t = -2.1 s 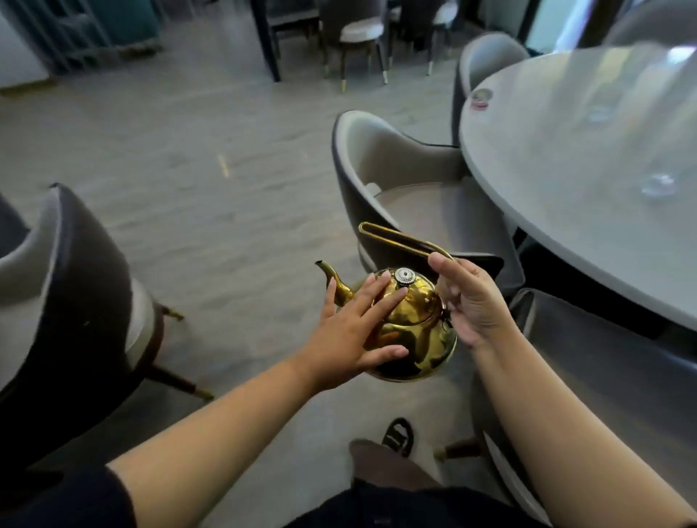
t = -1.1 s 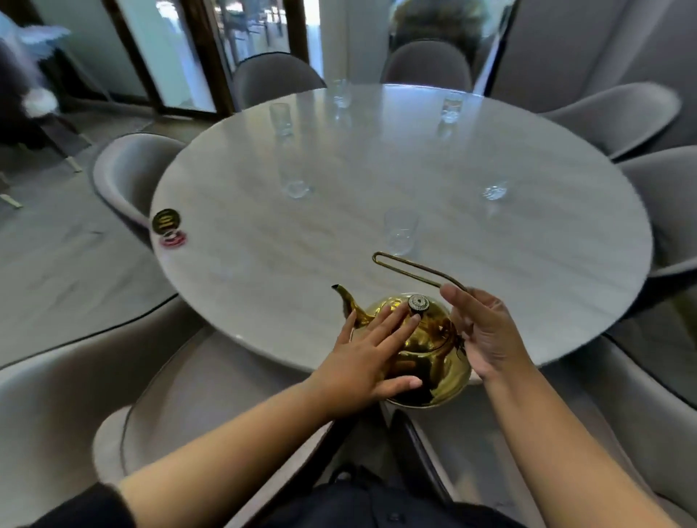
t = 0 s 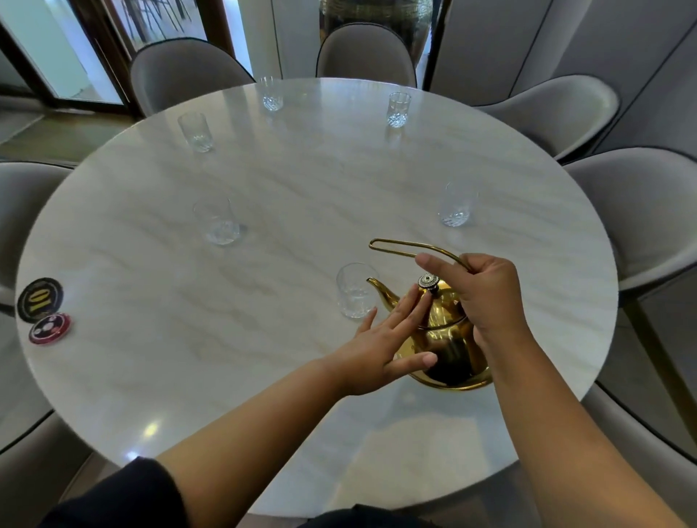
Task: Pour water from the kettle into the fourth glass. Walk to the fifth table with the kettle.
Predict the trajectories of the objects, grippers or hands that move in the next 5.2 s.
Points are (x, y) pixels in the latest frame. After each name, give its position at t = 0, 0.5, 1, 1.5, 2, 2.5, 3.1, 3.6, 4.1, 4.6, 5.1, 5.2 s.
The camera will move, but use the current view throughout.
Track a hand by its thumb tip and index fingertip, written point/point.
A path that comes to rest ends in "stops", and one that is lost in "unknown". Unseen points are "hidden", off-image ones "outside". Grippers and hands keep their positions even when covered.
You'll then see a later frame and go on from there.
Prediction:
gold metal kettle: (441, 332) (452, 327) (452, 326) (451, 323) (451, 321) (454, 320) (456, 320) (444, 330) (441, 378) outside outside hidden
left hand: (435, 354)/(429, 291) (438, 344)/(428, 285) (434, 343)/(426, 284) (433, 339)/(424, 281) (432, 336)/(423, 279) (434, 334)/(424, 278) (435, 333)/(426, 277) (435, 342)/(432, 287) (446, 401)/(441, 327) outside/(424, 470) outside outside
right hand: (418, 254)/(454, 285) (406, 247)/(454, 274) (399, 247)/(448, 271) (394, 244)/(436, 265) (394, 242)/(440, 264) (391, 243)/(443, 261) (396, 241)/(437, 261) (424, 254)/(450, 274) (469, 300)/(488, 344) (456, 525)/outside unknown

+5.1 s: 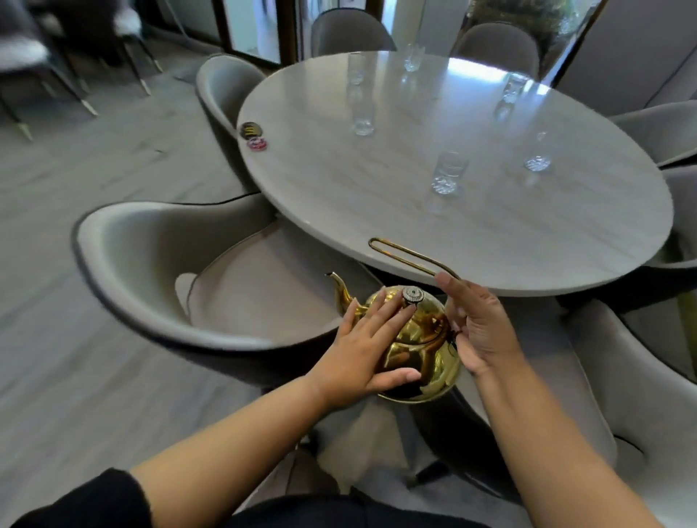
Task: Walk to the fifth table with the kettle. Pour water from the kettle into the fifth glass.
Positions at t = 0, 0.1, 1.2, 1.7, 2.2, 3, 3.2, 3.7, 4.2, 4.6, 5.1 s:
gold metal kettle: (409, 343) (380, 373) outside outside (22, 113) (180, 50) (213, 53) (260, 60) (312, 69) (332, 76) (337, 72)
left hand: (423, 368)/(415, 300) (394, 396)/(384, 322) outside outside (23, 127)/(53, 105) (178, 68)/(208, 56) (204, 60)/(234, 51) (253, 70)/(283, 65) (302, 83)/(333, 71) (320, 88)/(350, 75) (324, 83)/(354, 71)
right hand: (447, 283)/(455, 304) (411, 307)/(427, 333) outside outside (46, 82)/(32, 80) (179, 8)/(190, 37) (241, 38)/(214, 32) (280, 33)/(265, 43) (340, 37)/(326, 46) (357, 38)/(355, 64) (360, 40)/(357, 56)

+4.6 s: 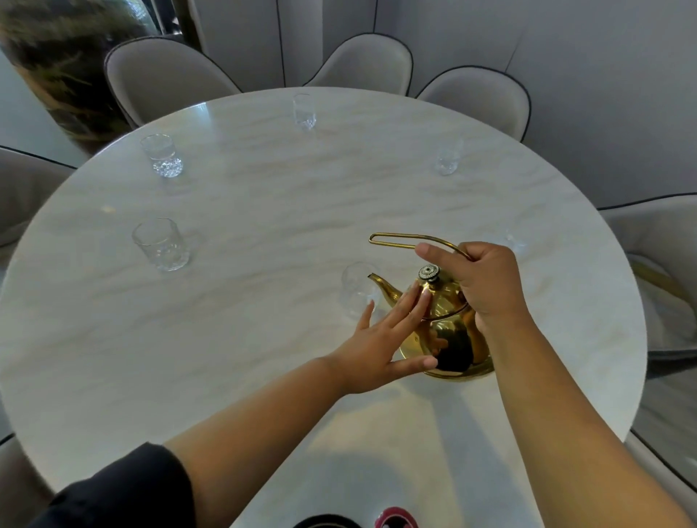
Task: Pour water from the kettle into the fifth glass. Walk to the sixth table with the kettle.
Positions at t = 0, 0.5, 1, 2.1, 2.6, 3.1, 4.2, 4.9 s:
gold metal kettle: (446, 323) (454, 312) (454, 311) (458, 307) (458, 305) (458, 304) (463, 377) outside
left hand: (435, 357)/(429, 289) (442, 345)/(428, 279) (440, 343)/(426, 279) (442, 341)/(426, 277) (441, 341)/(425, 277) (442, 340)/(427, 276) (468, 409)/(456, 335) outside
right hand: (418, 241)/(448, 273) (403, 236)/(441, 260) (398, 237)/(443, 258) (391, 238)/(441, 256) (388, 238)/(437, 254) (389, 236)/(435, 253) (493, 309)/(532, 357) outside

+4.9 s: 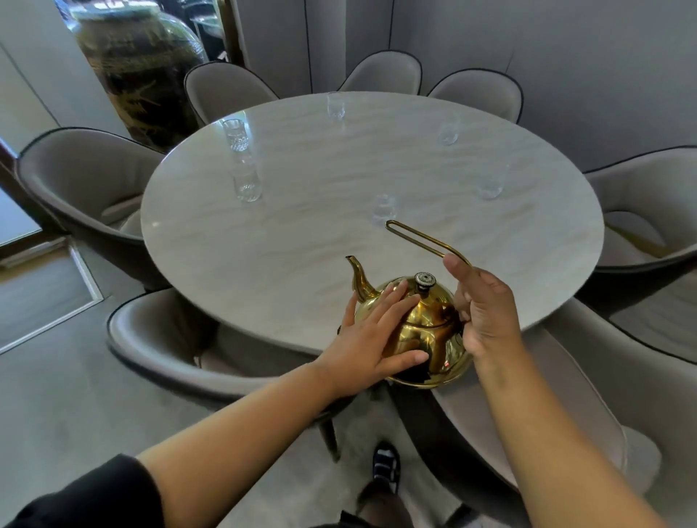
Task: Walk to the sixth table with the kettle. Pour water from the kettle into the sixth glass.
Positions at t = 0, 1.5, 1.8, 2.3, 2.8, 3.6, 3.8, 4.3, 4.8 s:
gold metal kettle: (418, 330) outside outside (31, 211) (100, 167) (194, 161) (201, 156) (208, 147) (205, 142)
left hand: (428, 352)/(421, 291) outside outside (43, 230)/(54, 191) (93, 187)/(133, 160) (186, 183)/(215, 154) (191, 178)/(220, 150) (199, 171)/(222, 142) (194, 162)/(221, 138)
right hand: (446, 254)/(475, 294) outside outside (37, 162)/(46, 182) (106, 125)/(114, 151) (210, 122)/(203, 134) (213, 117)/(214, 134) (210, 108)/(225, 128) (207, 106)/(221, 121)

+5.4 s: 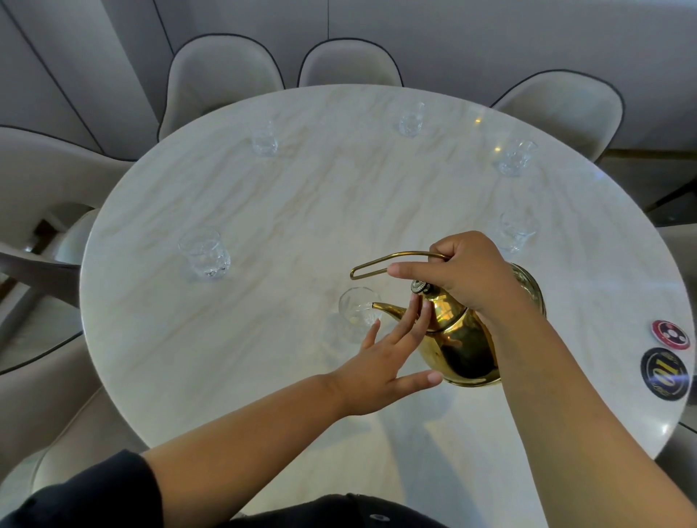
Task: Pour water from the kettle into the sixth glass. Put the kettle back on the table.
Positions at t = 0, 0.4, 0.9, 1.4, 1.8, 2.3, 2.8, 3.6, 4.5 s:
gold metal kettle: (465, 328) (465, 328) (466, 326) (466, 323) (465, 323) (466, 331) (480, 331) (382, 189) (356, 175)
left hand: (444, 372)/(431, 301) (444, 373)/(431, 301) (443, 369)/(430, 300) (442, 367)/(430, 298) (443, 367)/(430, 299) (453, 368)/(444, 299) (480, 365)/(468, 297) (394, 176)/(372, 174) (357, 183)/(344, 166)
right hand: (388, 266)/(441, 276) (388, 269)/(441, 277) (386, 264)/(439, 275) (382, 267)/(439, 272) (381, 266)/(439, 273) (416, 257)/(464, 276) (496, 256)/(539, 286) (408, 145)/(412, 173) (369, 144)/(364, 157)

